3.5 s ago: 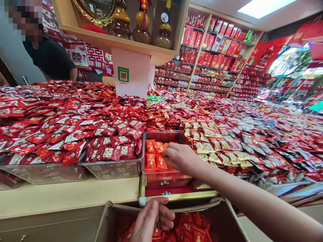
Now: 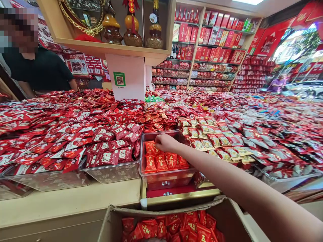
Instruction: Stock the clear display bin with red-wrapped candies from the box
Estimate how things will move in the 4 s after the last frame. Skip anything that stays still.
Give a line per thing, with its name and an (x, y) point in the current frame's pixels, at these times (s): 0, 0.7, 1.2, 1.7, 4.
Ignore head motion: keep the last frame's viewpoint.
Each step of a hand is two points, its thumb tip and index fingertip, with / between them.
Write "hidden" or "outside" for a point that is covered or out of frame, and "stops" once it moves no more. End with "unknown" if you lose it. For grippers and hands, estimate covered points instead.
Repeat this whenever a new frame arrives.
red-wrapped candy: (156, 147) (164, 147) stops
right hand: (156, 144)/(157, 143) (168, 147)/(165, 144) (169, 149)/(164, 143) (168, 149)/(165, 142) (187, 227)/(189, 234)

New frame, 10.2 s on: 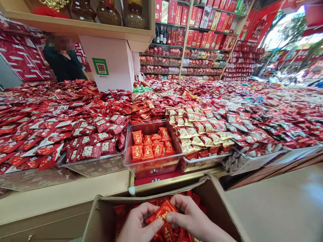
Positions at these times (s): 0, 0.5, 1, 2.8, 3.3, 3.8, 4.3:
red-wrapped candy: (163, 213) (149, 151) (170, 144) hidden hidden hidden hidden
red-wrapped candy: hidden hidden hidden hidden (162, 221) (168, 209) (159, 134)
left hand: (165, 220)/(163, 216) (151, 151)/(143, 137) (174, 147)/(170, 141) (158, 216)/(159, 207) (167, 215)/(171, 219) (168, 199)/(173, 208) (163, 128)/(158, 131)
right hand: (167, 219)/(171, 217) (168, 213)/(171, 218) (175, 224)/(170, 224) (177, 213)/(178, 209) (167, 230)/(171, 226) (175, 209)/(179, 215) (172, 212)/(175, 218)

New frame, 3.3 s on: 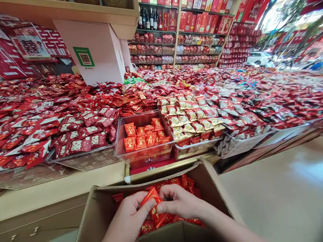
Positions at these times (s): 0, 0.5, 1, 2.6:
red-wrapped candy: (153, 204) (158, 194) (148, 125) hidden
left hand: (157, 199)/(163, 202) (157, 185)/(163, 192) (152, 119)/(148, 121) (165, 157)/(165, 157)
right hand: (157, 212)/(163, 208) (165, 193)/(169, 198) (164, 196)/(168, 201) (193, 191)/(193, 197)

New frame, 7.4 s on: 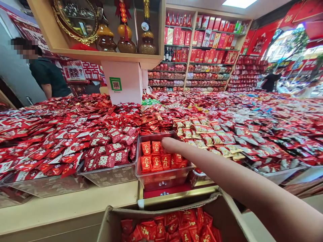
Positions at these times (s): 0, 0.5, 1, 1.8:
red-wrapped candy: hidden hidden outside (177, 220)
right hand: (166, 151)/(165, 150) (165, 165)/(165, 164) (192, 238)/(186, 225) (189, 208)/(186, 214)

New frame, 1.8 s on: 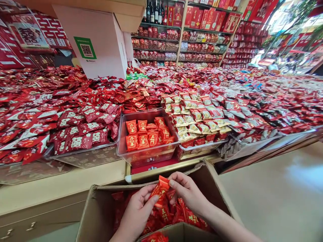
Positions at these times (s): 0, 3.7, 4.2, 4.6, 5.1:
red-wrapped candy: (160, 192) (142, 128) (140, 128) (136, 130) (136, 127)
right hand: (171, 182)/(169, 186) (150, 135)/(147, 127) (143, 131)/(143, 127) (128, 137)/(131, 132) (135, 134)/(135, 133)

